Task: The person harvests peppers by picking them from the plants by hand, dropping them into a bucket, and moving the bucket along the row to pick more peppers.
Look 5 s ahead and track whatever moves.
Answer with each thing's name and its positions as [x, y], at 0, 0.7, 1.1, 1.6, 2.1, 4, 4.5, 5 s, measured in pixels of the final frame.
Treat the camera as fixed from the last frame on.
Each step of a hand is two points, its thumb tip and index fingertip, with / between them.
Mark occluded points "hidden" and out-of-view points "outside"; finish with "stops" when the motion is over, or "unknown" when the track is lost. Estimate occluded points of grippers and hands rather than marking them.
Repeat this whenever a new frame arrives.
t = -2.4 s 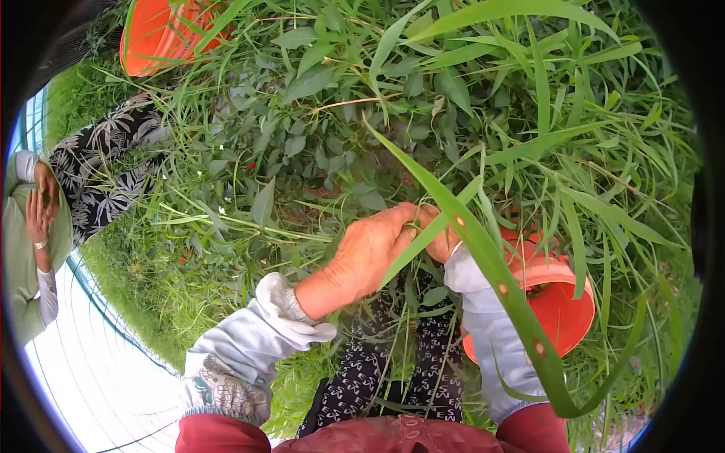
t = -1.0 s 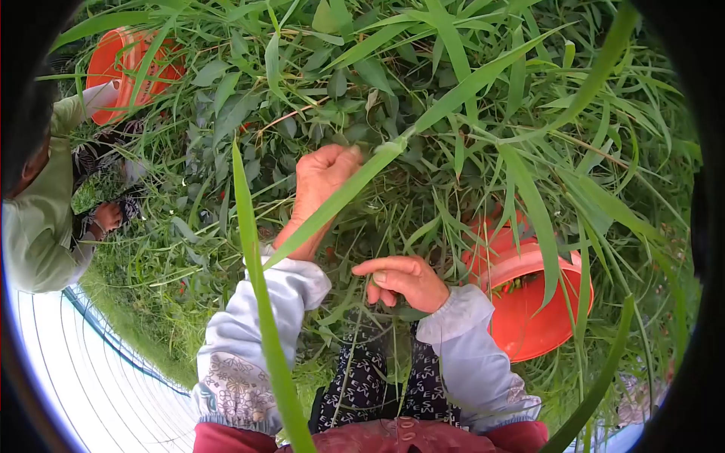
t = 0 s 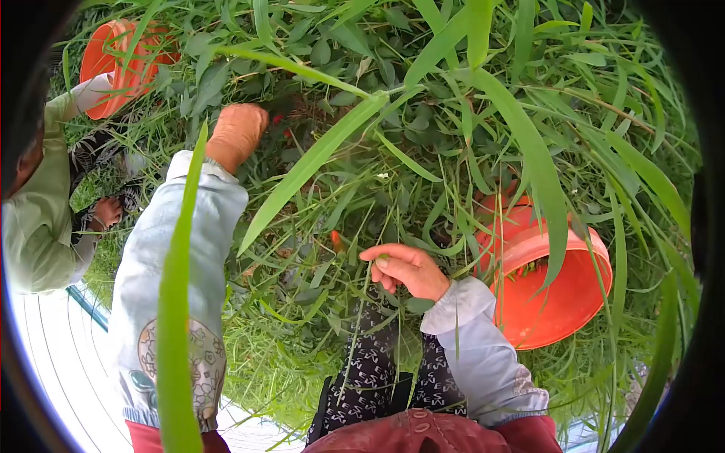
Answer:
handful of red and green peppers: hidden [368, 181] [335, 136] [307, 99] [302, 97] [602, 292] hidden hidden
left hand: [251, 122]/[253, 121] [238, 83]/[243, 75] [268, 63]/[281, 58] [189, 114]/[192, 96] [281, 104]/[280, 95] [549, 102]/[565, 79] [451, 177]/[460, 148] [525, 212]/[521, 187]
right hand: [381, 263]/[364, 258] [357, 156]/[344, 151] [280, 115]/[290, 98] [289, 83]/[286, 80] [287, 81]/[281, 83] [617, 278]/[617, 269] [533, 286]/[538, 273] [466, 351]/[472, 315]

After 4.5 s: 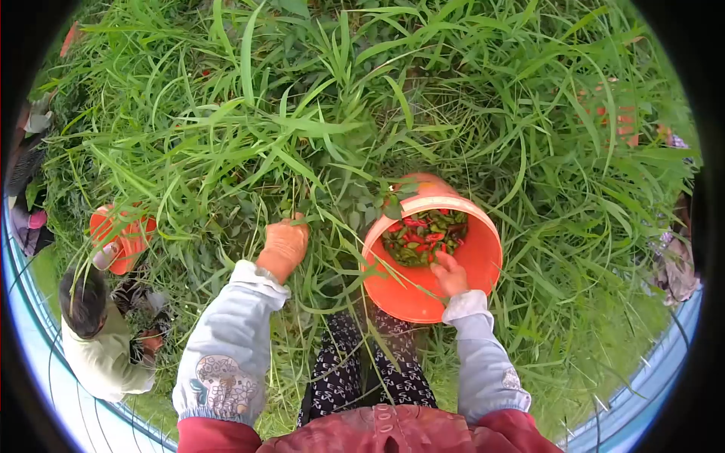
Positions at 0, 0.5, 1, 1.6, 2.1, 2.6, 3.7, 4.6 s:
orange bucket: [433, 249] [433, 249] [433, 249] [433, 249] [436, 248] [430, 243] [428, 249] [446, 236]
left hand: [297, 237]/[299, 216] [361, 226]/[357, 210] [289, 267]/[302, 257] [274, 272]/[285, 258] [335, 240]/[347, 225] [284, 185]/[262, 146] [334, 272]/[328, 248] [353, 301]/[353, 288]
right hand: [432, 265]/[438, 251] [348, 332]/[345, 308] [372, 326]/[368, 311] [445, 286]/[444, 274] [488, 218]/[496, 202] [479, 224]/[485, 209] [481, 225]/[484, 209] [328, 265]/[309, 255]

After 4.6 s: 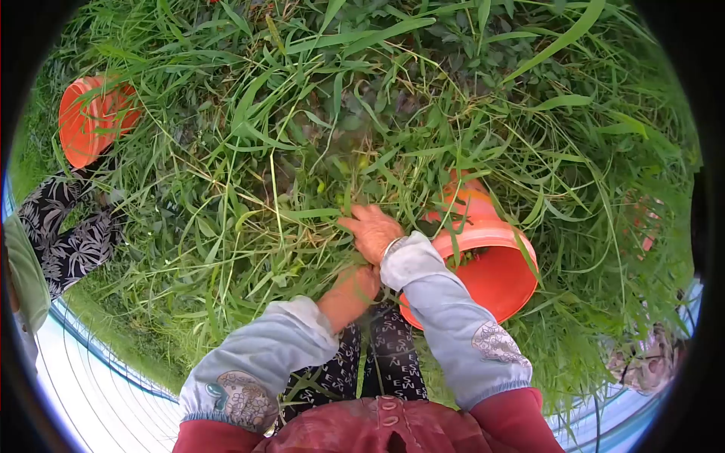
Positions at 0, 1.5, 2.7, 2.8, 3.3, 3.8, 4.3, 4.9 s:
handful of red and green peppers: hidden hidden [342, 178] [352, 181] [306, 174] hidden hidden hidden
left hand: [368, 287]/[372, 272] [338, 187]/[343, 176] [354, 187]/[348, 181] [361, 190]/[355, 180] [321, 176]/[319, 171] [322, 260]/[315, 246] [310, 252]/[304, 233] [371, 136]/[371, 126]
right hand: [363, 242]/[341, 221] [354, 249]/[348, 241] stops

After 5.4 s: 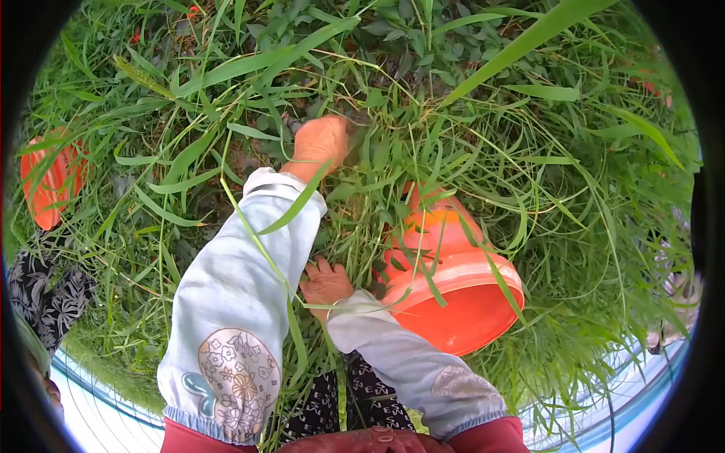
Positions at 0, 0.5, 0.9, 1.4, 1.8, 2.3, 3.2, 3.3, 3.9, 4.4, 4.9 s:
handful of red and green peppers: hidden hidden [301, 144] [255, 239] [325, 286] hidden hidden hidden hidden [414, 176] [365, 173]
left hand: [341, 136]/[342, 126] [318, 141]/[320, 134] [310, 153]/[307, 134] [279, 254]/[284, 240] [337, 303]/[339, 286] [405, 188]/[416, 169] [370, 219]/[389, 207] [371, 220]/[389, 207] [396, 207]/[410, 186] [436, 154]/[433, 158] [374, 152]/[370, 151]
right hand: [304, 284]/[304, 272] [303, 278]/[305, 265] [304, 286]/[304, 282] [303, 286]/[302, 280] [299, 285]/[293, 274] [323, 311]/[312, 292] [443, 103]/[455, 93] [438, 99]/[448, 94] [486, 167]/[477, 156] [427, 198]/[427, 187] [519, 104]/[513, 96]

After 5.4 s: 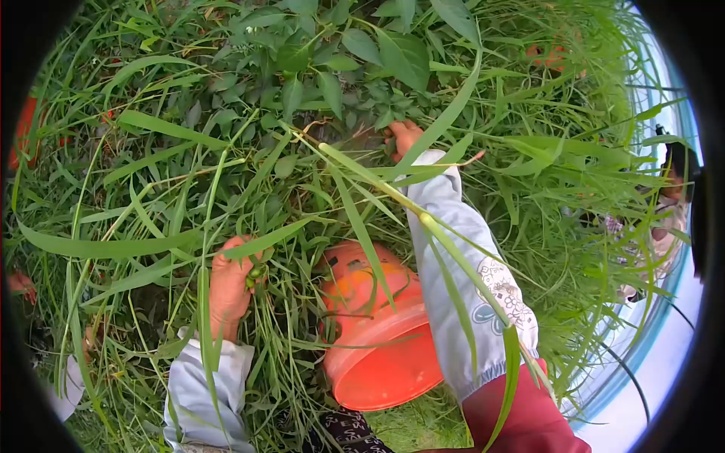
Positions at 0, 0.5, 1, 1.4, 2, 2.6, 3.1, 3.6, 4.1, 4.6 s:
orange bucket: [377, 331] [377, 331] [377, 331] [377, 331] [377, 331] [391, 337] [387, 336] [380, 335] [505, 267] [460, 157]
handful of red and green peppers: [255, 272] [270, 237] [301, 284] [334, 329] [393, 396] hidden hidden hidden hidden hidden
left hand: [255, 247]/[257, 248] [291, 238]/[292, 227] [363, 251]/[364, 255] [357, 236]/[348, 249] [423, 394]/[422, 364] [413, 333]/[423, 299] [391, 360]/[381, 323] [341, 381]/[323, 360] [519, 399]/[486, 362] [447, 167]/[411, 144]
right hand: [388, 125]/[389, 119] [405, 185]/[395, 187] [350, 288]/[348, 255] [383, 288]/[362, 273] [498, 333]/[476, 332] [457, 349]/[465, 332] [461, 335]/[476, 311] [462, 339]/[466, 326] [610, 240]/[608, 223] [534, 121]/[530, 110]

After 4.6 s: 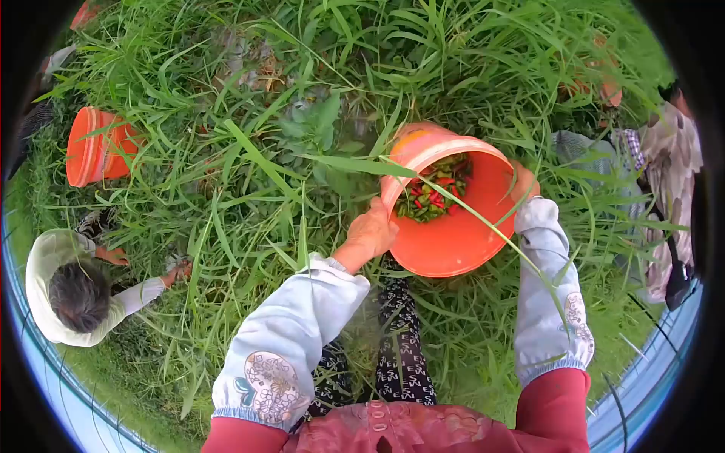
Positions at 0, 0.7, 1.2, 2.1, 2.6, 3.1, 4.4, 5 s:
orange bucket: [447, 202] [446, 186] [450, 185] [431, 174] stops
handful of green peppers: hidden hidden hidden [292, 198] [291, 211] [315, 171] hidden [300, 172]
left hand: [389, 224]/[374, 210] [272, 196]/[270, 187] [281, 202]/[279, 196] [294, 202]/[290, 197] [296, 213]/[293, 206] [319, 169]/[316, 166] [322, 174]/[317, 163] [310, 174]/[308, 171]
right hand: [506, 174]/[507, 162] [493, 138]/[497, 130] [514, 125]/[511, 124] [329, 271]/[320, 261] [330, 220]/[322, 203] [306, 252]/[295, 237] [304, 259]/[302, 249] [304, 249]/[299, 237]

